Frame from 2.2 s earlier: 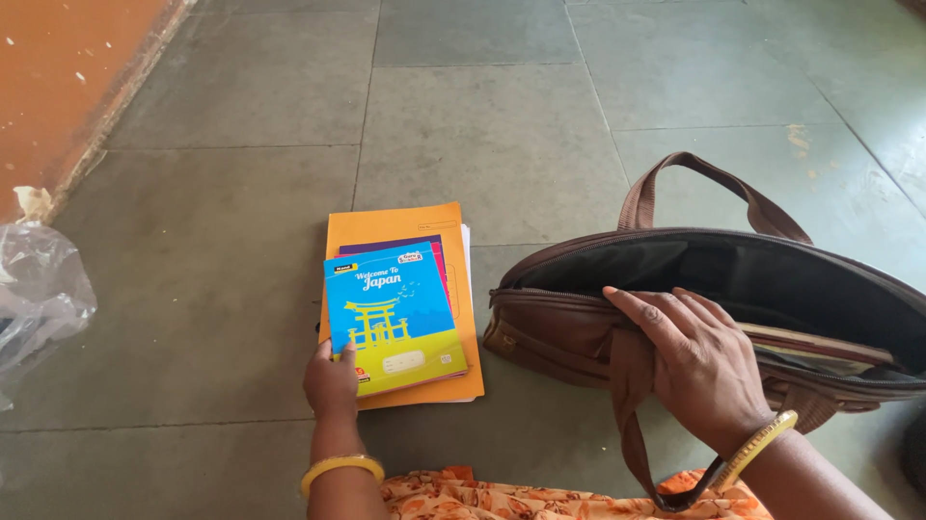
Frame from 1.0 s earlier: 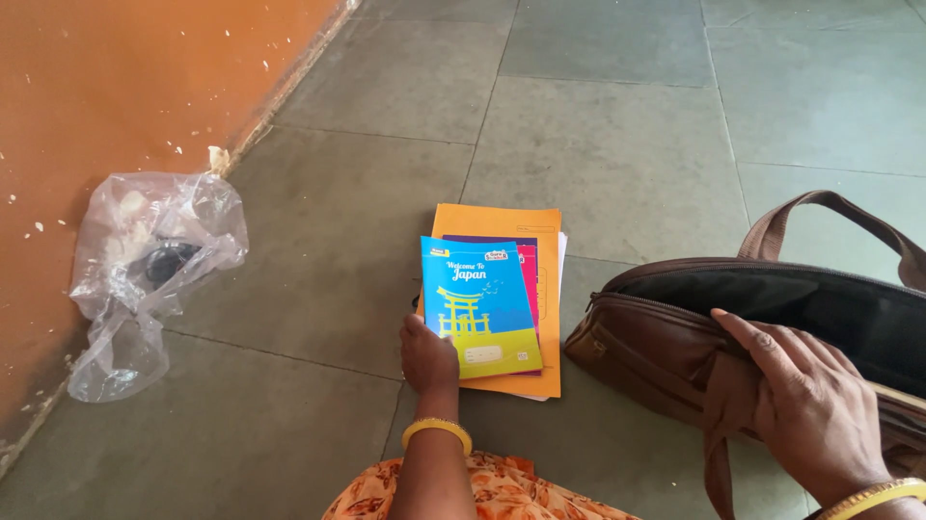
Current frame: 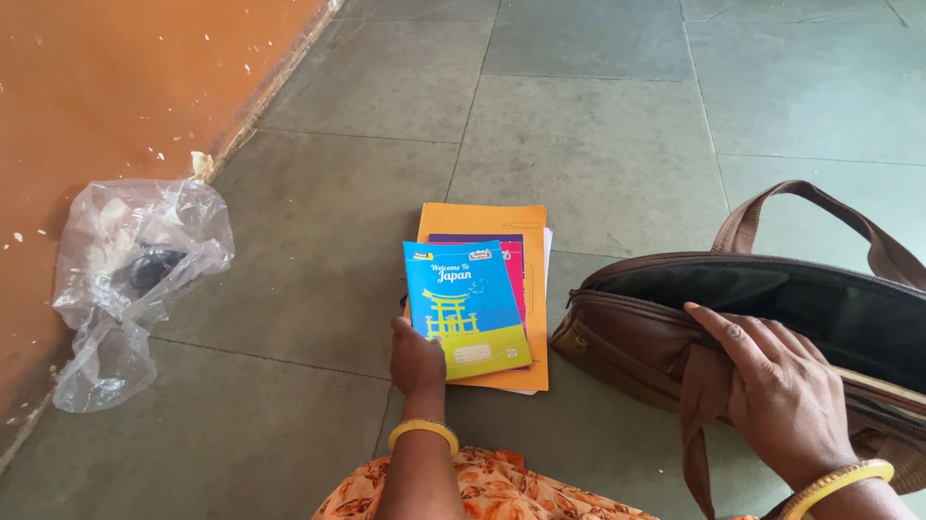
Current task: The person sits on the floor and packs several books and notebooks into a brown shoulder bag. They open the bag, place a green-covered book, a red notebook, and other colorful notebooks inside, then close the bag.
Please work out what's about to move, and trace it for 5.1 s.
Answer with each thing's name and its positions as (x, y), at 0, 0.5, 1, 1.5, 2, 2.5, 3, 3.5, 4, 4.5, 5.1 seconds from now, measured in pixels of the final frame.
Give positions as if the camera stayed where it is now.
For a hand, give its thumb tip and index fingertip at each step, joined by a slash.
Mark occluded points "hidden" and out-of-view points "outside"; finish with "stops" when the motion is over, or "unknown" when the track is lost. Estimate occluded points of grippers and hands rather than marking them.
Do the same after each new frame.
blue and yellow Japan notebook: (466, 309) (464, 308) (461, 290) (440, 254) (477, 215) (649, 232) (648, 216) (654, 213) (657, 221) (656, 226) (640, 240)
brown leather shoulder bag: (760, 351) (763, 352) (768, 355) (778, 349) (769, 351) (846, 314) stops
left hand: (436, 337)/(409, 325) (436, 336)/(410, 325) (430, 319)/(410, 310) (413, 301)/(395, 295) (438, 282)/(424, 265) (561, 286)/(541, 263) (565, 277)/(547, 256) (572, 278)/(553, 256) (574, 284)/(556, 263) (583, 290)/(554, 267) (581, 299)/(546, 274)
right hand: (747, 367)/(698, 299) (742, 367)/(695, 300) (736, 368)/(694, 302) (735, 361)/(690, 295) (736, 360)/(682, 306) (768, 323)/(740, 290) (745, 313)/(753, 273) (755, 313)/(763, 275) (744, 316)/(760, 284) (740, 317)/(755, 286) (720, 326)/(737, 297)

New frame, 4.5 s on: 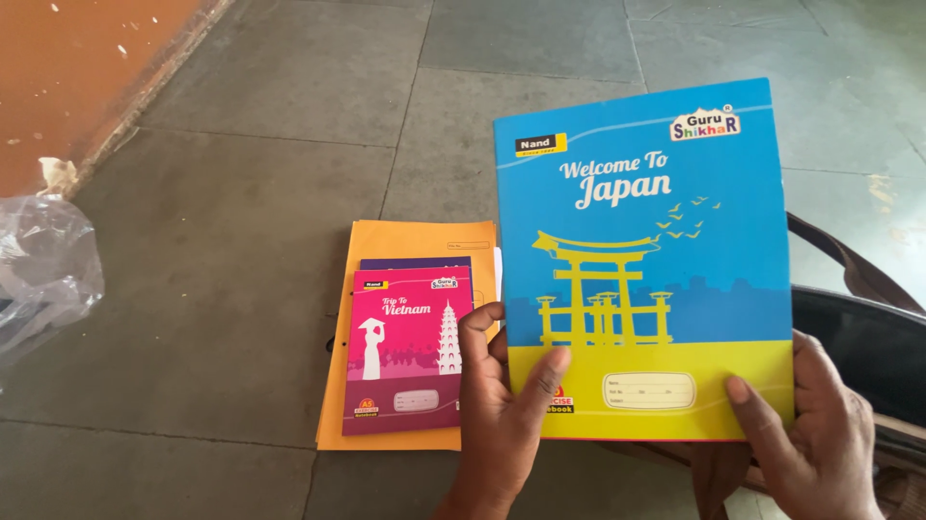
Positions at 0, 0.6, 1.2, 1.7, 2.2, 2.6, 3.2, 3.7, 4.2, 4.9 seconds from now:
blue and yellow Japan notebook: (642, 266) (623, 282) (656, 272) (635, 297) (652, 294) (717, 302) (709, 316) (724, 319) (559, 448) (652, 340)
brown leather shoulder bag: (854, 361) (854, 361) (854, 361) (854, 361) (854, 361) (854, 361) (854, 361) (854, 361) (771, 516) (724, 517)
left hand: (557, 350)/(521, 314) (554, 361)/(511, 322) (556, 362)/(511, 319) (558, 367)/(516, 326) (579, 357)/(532, 316) (633, 352)/(583, 291) (789, 451)/(732, 309) (795, 434)/(743, 293) (666, 378)/(677, 345) (560, 364)/(591, 331)
right hand: (738, 377)/(753, 338) (716, 388)/(732, 349) (798, 430)/(826, 372) (809, 398)/(858, 323) (744, 323)/(756, 283) (789, 317)/(806, 284) (828, 331)/(820, 314) (892, 370)/(829, 328) outside/(729, 468) outside/(640, 479)

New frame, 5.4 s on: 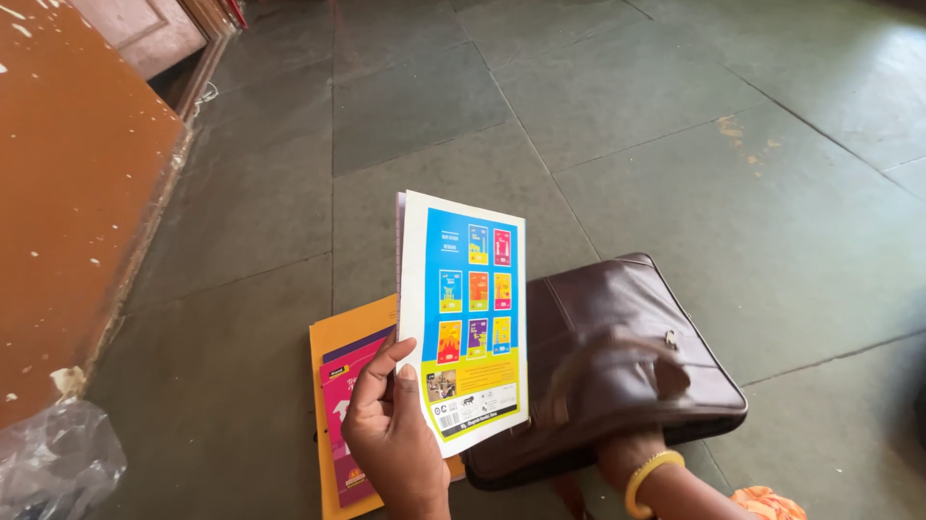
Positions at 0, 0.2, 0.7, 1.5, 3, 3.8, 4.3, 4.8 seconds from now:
blue and yellow Japan notebook: (466, 318) (452, 297) (527, 304) (695, 250) outside outside outside outside
brown leather shoulder bag: (608, 361) (559, 338) stops
left hand: (406, 368)/(410, 344) (412, 366)/(422, 340) (548, 408)/(541, 373) (565, 315)/(543, 277) outside outside outside (916, 368)/outside
right hand: (590, 438)/(579, 414) (551, 483)/(529, 459) (610, 336)/(585, 306) (768, 385)/(750, 345) outside outside outside outside

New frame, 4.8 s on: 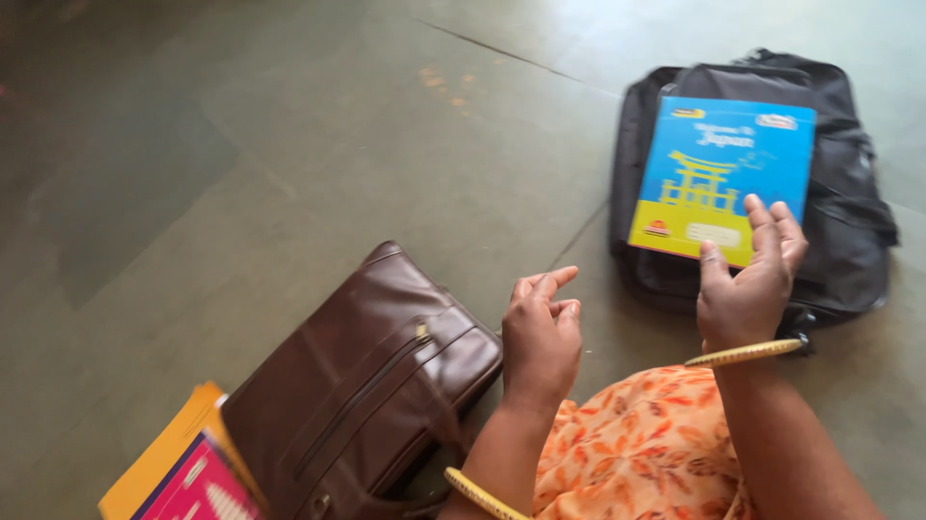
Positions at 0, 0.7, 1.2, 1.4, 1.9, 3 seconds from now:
left hand: (571, 305)/(571, 271) (276, 504)/(269, 471) outside outside outside outside
right hand: (705, 245)/(745, 205) (322, 477)/(286, 427) outside outside outside/(257, 486) (274, 510)/(277, 473)

